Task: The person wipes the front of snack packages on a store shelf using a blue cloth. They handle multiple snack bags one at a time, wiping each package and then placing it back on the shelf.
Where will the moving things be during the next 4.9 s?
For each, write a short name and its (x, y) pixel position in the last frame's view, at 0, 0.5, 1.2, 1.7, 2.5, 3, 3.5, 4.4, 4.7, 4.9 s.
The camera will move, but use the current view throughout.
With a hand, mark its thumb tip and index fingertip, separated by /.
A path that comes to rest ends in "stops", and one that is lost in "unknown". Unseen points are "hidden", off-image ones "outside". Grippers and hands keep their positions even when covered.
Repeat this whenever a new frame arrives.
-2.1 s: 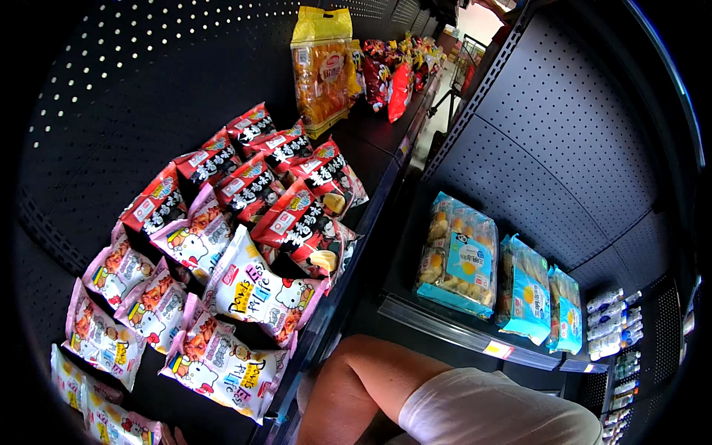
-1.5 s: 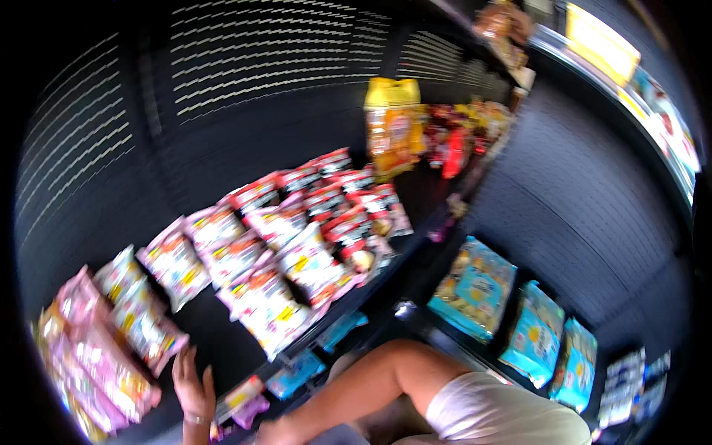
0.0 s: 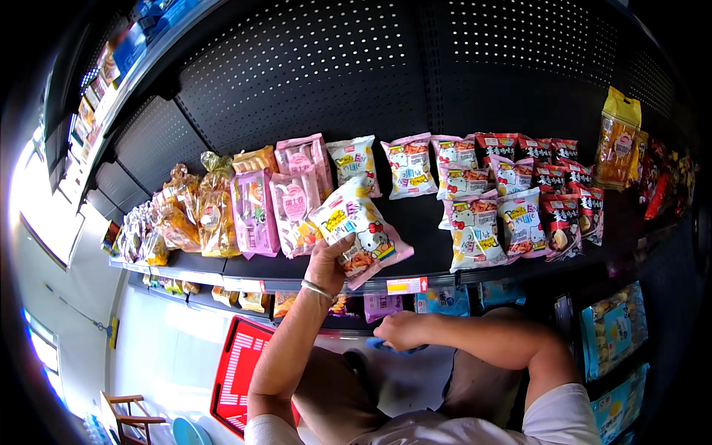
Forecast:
blue cloth: (384, 344) (403, 223) (349, 251) (411, 218) (356, 273) (402, 237) (376, 244) (358, 337) stops
white Hello Kitty snack bag: (358, 231) (341, 251) (356, 236) (355, 256) (339, 244) (320, 243) (337, 248) (359, 216) (399, 187) (408, 181)
left hand: (353, 236)/(350, 223) (343, 256)/(342, 241) (363, 264)/(366, 248) (359, 256)/(359, 247) (320, 239)/(342, 235) (303, 235)/(316, 228) (319, 238)/(332, 234) (335, 212)/(336, 215) (381, 181)/(375, 183) (393, 177)/(382, 178)
right hand: (388, 347)/(389, 340) (420, 209)/(407, 207) (347, 283)/(333, 260) (428, 207)/(410, 206) (357, 305)/(340, 285) (415, 217)/(406, 226) (367, 263)/(370, 242) (370, 350)/(375, 338) (382, 343)/(383, 337) (382, 345)/(381, 340)

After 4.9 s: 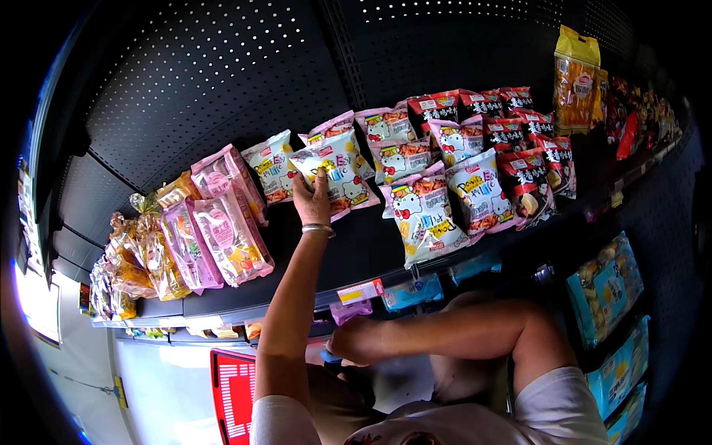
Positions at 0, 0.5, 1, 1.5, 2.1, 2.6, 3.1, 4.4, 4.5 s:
blue cloth: (330, 356) (330, 351) (332, 347) (333, 356) (333, 276) (328, 235) (332, 242) (300, 260) (293, 275)
white Hello Kitty snack bag: (335, 174) (346, 174) stops
white Hello Kitty snack bag: (271, 168) (271, 168) (271, 168) (277, 167) (242, 223) (299, 266) (298, 272) (287, 262) (292, 249)
left hand: (321, 171)/(310, 173) (346, 188)/(322, 177) (305, 187)/(271, 182) (301, 184)/(259, 175) (262, 249)/(220, 224) (289, 289)/(266, 264) (287, 282)/(287, 267) (313, 272)/(310, 258) (317, 274)/(314, 253)
right hand: (351, 358)/(349, 352) (349, 359)/(345, 347) (350, 355)/(346, 342) (351, 365)/(348, 350) (324, 265)/(335, 268) (307, 263)/(303, 248) (306, 275)/(304, 254) (300, 286)/(291, 258) (295, 303)/(281, 275)

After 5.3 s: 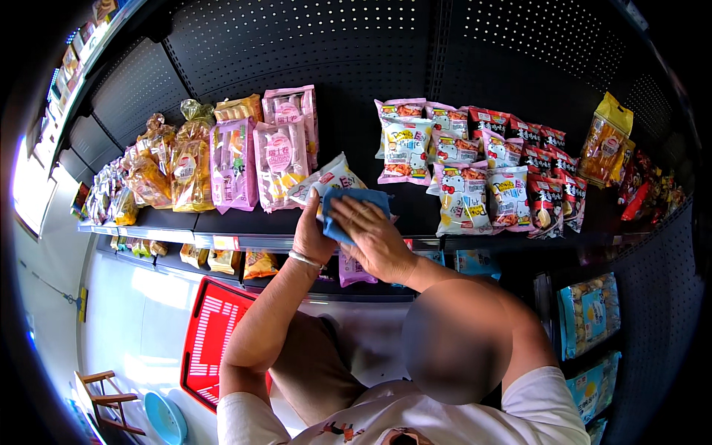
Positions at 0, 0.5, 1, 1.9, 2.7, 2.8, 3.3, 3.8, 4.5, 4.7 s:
blue cloth: (353, 211) (351, 213) (363, 188) (392, 181) (352, 190) (348, 194) (333, 212) (364, 174) (343, 331) (352, 356)
white Hello Kitty snack bag: (330, 188) (309, 192) (340, 212) (359, 196) (338, 216) (333, 216) (337, 231) (348, 197) (348, 194) (387, 187)
left hand: (314, 190)/(340, 184) (285, 185)/(307, 177) (322, 197)/(337, 195) (319, 197)/(305, 182) (309, 194)/(340, 188) (303, 193)/(337, 187) (292, 192)/(329, 188) (344, 221)/(343, 203) (312, 187)/(312, 183) (348, 181)/(344, 178)
right hand: (344, 244)/(335, 211) (359, 233)/(352, 215) (366, 194)/(359, 186) (365, 197)/(369, 187) (342, 224)/(354, 185) (336, 236)/(350, 191) (332, 263)/(320, 219) (349, 204)/(360, 182) (336, 341)/(341, 323) (343, 360)/(345, 345)

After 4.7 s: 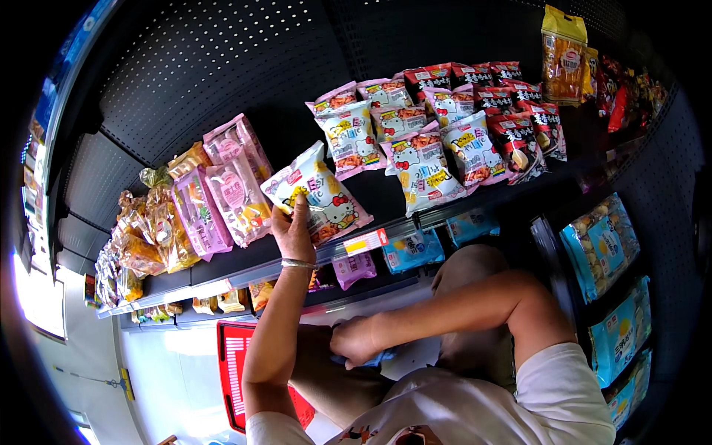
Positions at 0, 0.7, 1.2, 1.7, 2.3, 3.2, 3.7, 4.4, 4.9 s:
blue cloth: (362, 359) hidden hidden hidden hidden hidden (332, 187) (273, 204) (285, 214)
white Hello Kitty snack bag: (315, 197) (358, 177) (364, 175) (361, 176) stops
pink Swiss roll pack: (239, 200) (239, 200) (239, 200) (239, 200) (239, 200) (235, 196) (226, 210) (323, 255) (269, 238)
left hand: (298, 196)/(296, 193) (357, 184)/(340, 178) (360, 185)/(334, 166) (358, 187)/(331, 170) (309, 181)/(277, 166) (257, 203)/(218, 209) (199, 239)/(229, 206) (294, 237)/(332, 230) (249, 238)/(286, 215)
right hand: (354, 366)/(352, 350) (369, 337)/(369, 337) (366, 334)/(366, 334) (364, 334)/(364, 333) (373, 328)/(374, 328) (374, 329)/(373, 327) (341, 177)/(336, 185) (290, 229)/(275, 203) (302, 241)/(293, 203)

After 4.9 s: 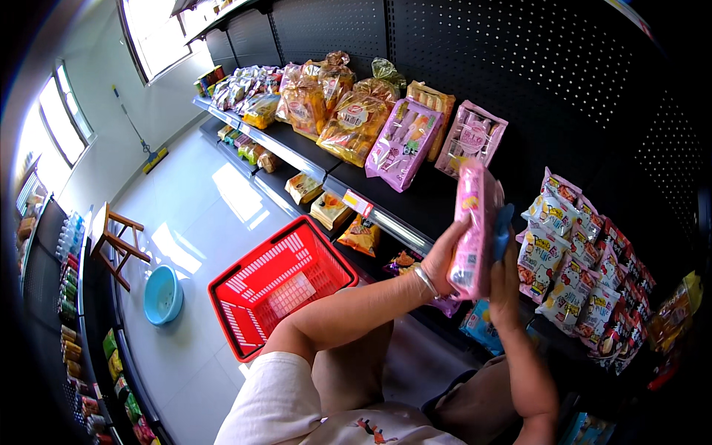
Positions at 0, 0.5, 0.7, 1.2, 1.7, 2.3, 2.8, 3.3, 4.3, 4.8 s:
blue cloth: (503, 230) (509, 235) (531, 241) (517, 234) (520, 256) (502, 266) (526, 250) (533, 258) (438, 307) (442, 305)
pink Swiss roll pack: (475, 230) (468, 233) (488, 250) (487, 238) (485, 229) (486, 230) (488, 252) (495, 242) (523, 166) (521, 169)
left hand: (465, 214)/(495, 228) (444, 212)/(477, 222) (460, 220)/(491, 233) (474, 234)/(476, 225) (460, 218)/(471, 215) (477, 231)/(484, 210) (462, 219)/(494, 229) (474, 227)/(475, 228) (513, 157)/(503, 154) (507, 173)/(497, 152)
right hand: (500, 261)/(509, 228) (494, 253)/(506, 229) (512, 245)/(511, 227) (486, 247)/(514, 224) (498, 271)/(490, 249) (470, 284)/(506, 243) (515, 247)/(503, 236) (502, 262)/(517, 241) (435, 323)/(437, 306) (438, 320)/(438, 300)

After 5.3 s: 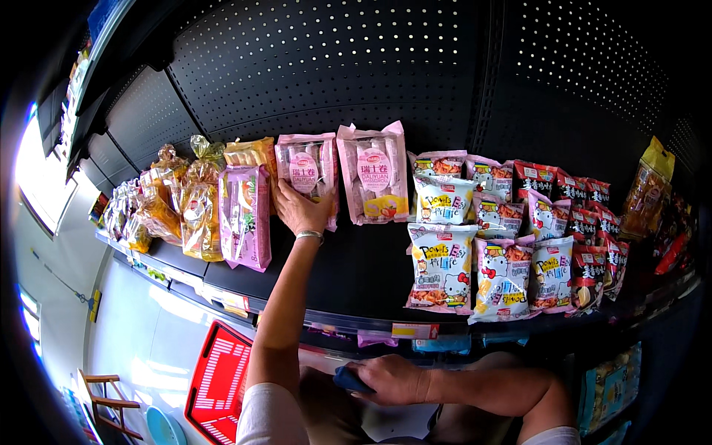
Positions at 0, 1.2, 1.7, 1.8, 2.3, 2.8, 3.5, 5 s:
blue cloth: (352, 379) hidden hidden hidden (385, 309) (354, 300) (345, 303) (315, 388)
pink Swiss roll pack: (307, 178) (358, 314) (360, 328) (352, 325) (314, 323) (341, 336) (318, 325) (274, 325)
left hand: (329, 192)/(278, 178) (330, 305)/(324, 284) (357, 318)/(362, 302) (348, 315)/(352, 300) (282, 303)/(315, 292) (340, 328)/(350, 307) (304, 321)/(324, 297) (250, 305)/(281, 283)
right hand: (355, 392)/(348, 373) (398, 303)/(388, 278) (400, 271)/(382, 263) (388, 289)/(382, 276) (357, 328)/(354, 323) (342, 330)/(346, 290) (344, 334)/(342, 295) (314, 389)/(304, 349)

